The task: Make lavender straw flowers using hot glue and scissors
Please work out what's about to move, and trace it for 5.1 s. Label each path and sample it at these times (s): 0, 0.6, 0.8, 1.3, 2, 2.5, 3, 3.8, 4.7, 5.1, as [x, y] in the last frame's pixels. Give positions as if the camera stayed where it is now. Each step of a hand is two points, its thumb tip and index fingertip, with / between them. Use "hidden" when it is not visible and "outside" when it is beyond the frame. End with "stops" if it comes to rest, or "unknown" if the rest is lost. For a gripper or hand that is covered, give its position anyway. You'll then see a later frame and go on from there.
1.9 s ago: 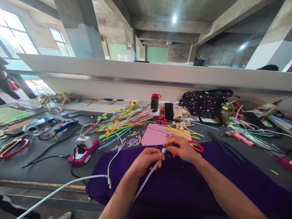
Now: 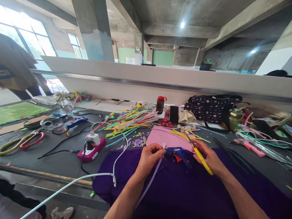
lavender straw flower with long stem: [154, 174] [154, 176] [155, 177] [155, 177] [155, 176] [155, 176] [155, 176] [149, 179] [149, 179] [157, 177]
scissors with yellow and red handles: [195, 149] [186, 158] [183, 158] [182, 158] [182, 158] [183, 157] [188, 156] [186, 156] [196, 152] [196, 155]
left hand: [165, 151]/[163, 153] [168, 152]/[165, 154] [168, 154]/[166, 156] [169, 153]/[167, 156] [169, 154]/[166, 156] [168, 154]/[166, 156] [168, 153]/[165, 155] [160, 145]/[158, 149] stops
right hand: [195, 156]/[192, 140] [186, 167]/[183, 150] [183, 170]/[180, 151] [180, 171]/[178, 152] [180, 168]/[179, 152] [180, 169]/[179, 152] [185, 164]/[182, 149] [183, 164]/[181, 150] [196, 154]/[196, 144] [199, 160]/[195, 148]

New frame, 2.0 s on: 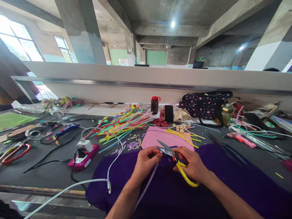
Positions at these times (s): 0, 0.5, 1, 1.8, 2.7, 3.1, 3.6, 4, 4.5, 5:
lavender straw flower with long stem: [150, 179] [150, 179] [149, 179] [144, 182] [144, 182] [152, 180] [154, 184] [152, 181] [153, 184] [153, 184]
scissors with yellow and red handles: [176, 158] [177, 157] [182, 156] [179, 155] [191, 150] [191, 153] [184, 156] stops
left hand: [163, 155]/[160, 158] [162, 155]/[160, 157] [162, 154]/[160, 156] [154, 147]/[152, 151] [153, 146]/[152, 151] [153, 146]/[153, 149] [156, 148]/[154, 152] [158, 149]/[154, 153] [159, 152]/[156, 154] [159, 152]/[157, 155]
right hand: [176, 168]/[173, 152] [175, 169]/[173, 152] [180, 164]/[177, 149] [179, 163]/[176, 149] [192, 151]/[191, 142] [195, 157]/[190, 146] [168, 156]/[166, 156] [159, 148]/[159, 147] [160, 148]/[159, 149] [160, 149]/[160, 151]

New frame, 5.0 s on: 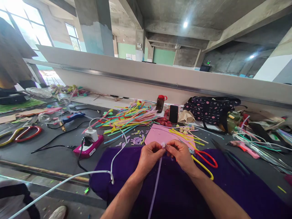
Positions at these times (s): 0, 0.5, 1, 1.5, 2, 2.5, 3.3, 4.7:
lavender straw flower with long stem: [157, 179] [157, 177] [158, 175] [168, 177] [169, 169] [160, 161] [153, 180] [164, 176]
left hand: [165, 150]/[162, 152] [164, 148]/[160, 150] [161, 145]/[158, 148] [159, 143]/[160, 149] [157, 141]/[157, 146] [148, 137]/[148, 139] [164, 147]/[161, 151] [163, 147]/[161, 150]
right hand: [166, 146]/[165, 148] [166, 148]/[163, 148] [159, 154]/[159, 158] [162, 151]/[162, 157] [161, 154]/[163, 161] [162, 157]/[162, 162] [170, 147]/[168, 146] [163, 153]/[165, 158]

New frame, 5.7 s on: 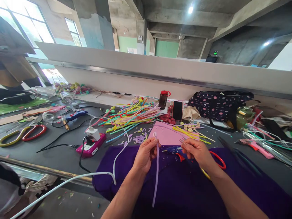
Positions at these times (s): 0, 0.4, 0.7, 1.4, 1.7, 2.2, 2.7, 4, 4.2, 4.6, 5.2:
lavender straw flower with long stem: [157, 170] [155, 165] [156, 160] [141, 175] [140, 172] [137, 172] [151, 164] [154, 157] [153, 157] [152, 158] [164, 168]
left hand: [158, 141]/[158, 145] [155, 141]/[155, 146] [156, 142]/[155, 146] [147, 152]/[146, 157] [146, 153]/[145, 156] [147, 147]/[146, 149] [158, 138]/[156, 143] [163, 134]/[163, 138] [163, 135]/[163, 138] [161, 132]/[161, 137] [171, 140]/[171, 144]
right hand: [183, 144]/[184, 151] [187, 139]/[186, 143] [184, 141]/[183, 143] [212, 155]/[210, 148] unknown

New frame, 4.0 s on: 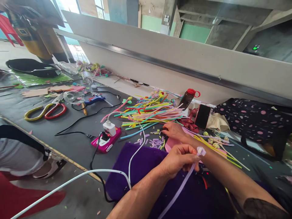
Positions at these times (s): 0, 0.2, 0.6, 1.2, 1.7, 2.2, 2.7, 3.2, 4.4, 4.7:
lavender straw flower with long stem: [183, 184] [183, 184] [179, 182] [193, 200] [193, 201] [196, 201] [197, 202] [199, 203] [192, 197] [191, 195]
left hand: [201, 157]/[197, 158] [200, 157]/[196, 158] [195, 150]/[192, 154] [204, 161]/[201, 166] [207, 163]/[202, 167] [209, 164]/[204, 168] [210, 166]/[206, 170] [212, 169]/[209, 173] [209, 163]/[203, 169] [207, 160]/[202, 167]
right hand: [163, 131]/[163, 129] [163, 130]/[163, 131] [187, 131]/[186, 134] [208, 166]/[207, 167] [206, 164]/[203, 165] [209, 166]/[206, 168] [213, 170]/[211, 171] [214, 169]/[212, 172] [247, 167]/[242, 169] [246, 184]/[239, 182]

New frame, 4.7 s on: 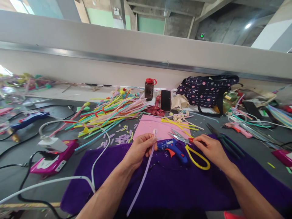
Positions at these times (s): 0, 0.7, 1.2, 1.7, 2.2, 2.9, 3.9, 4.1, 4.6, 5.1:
lavender straw flower with long stem: [146, 172] [143, 172] [138, 170] [141, 168] [147, 173] [149, 172] [148, 171] [148, 171] [148, 171] [139, 170]
blue hot glue gun with orange trigger: [173, 147] [169, 146] [176, 149] [190, 129] [178, 143] [175, 144] [174, 144] stops
left hand: [157, 137]/[155, 145] [154, 136]/[152, 143] [142, 130]/[143, 138] [147, 131]/[147, 139] [150, 133]/[151, 140] [153, 134]/[153, 142] [154, 134]/[153, 143] [153, 135]/[153, 143] [153, 135]/[153, 143] [143, 131]/[144, 138]
right hand: [195, 143]/[192, 143] [174, 154]/[179, 155] [182, 150]/[184, 152] [195, 141]/[190, 135] [178, 155]/[174, 150] [174, 153]/[173, 150] [173, 154]/[172, 149] [174, 153]/[172, 148] [174, 153]/[172, 149] [177, 150]/[178, 156]

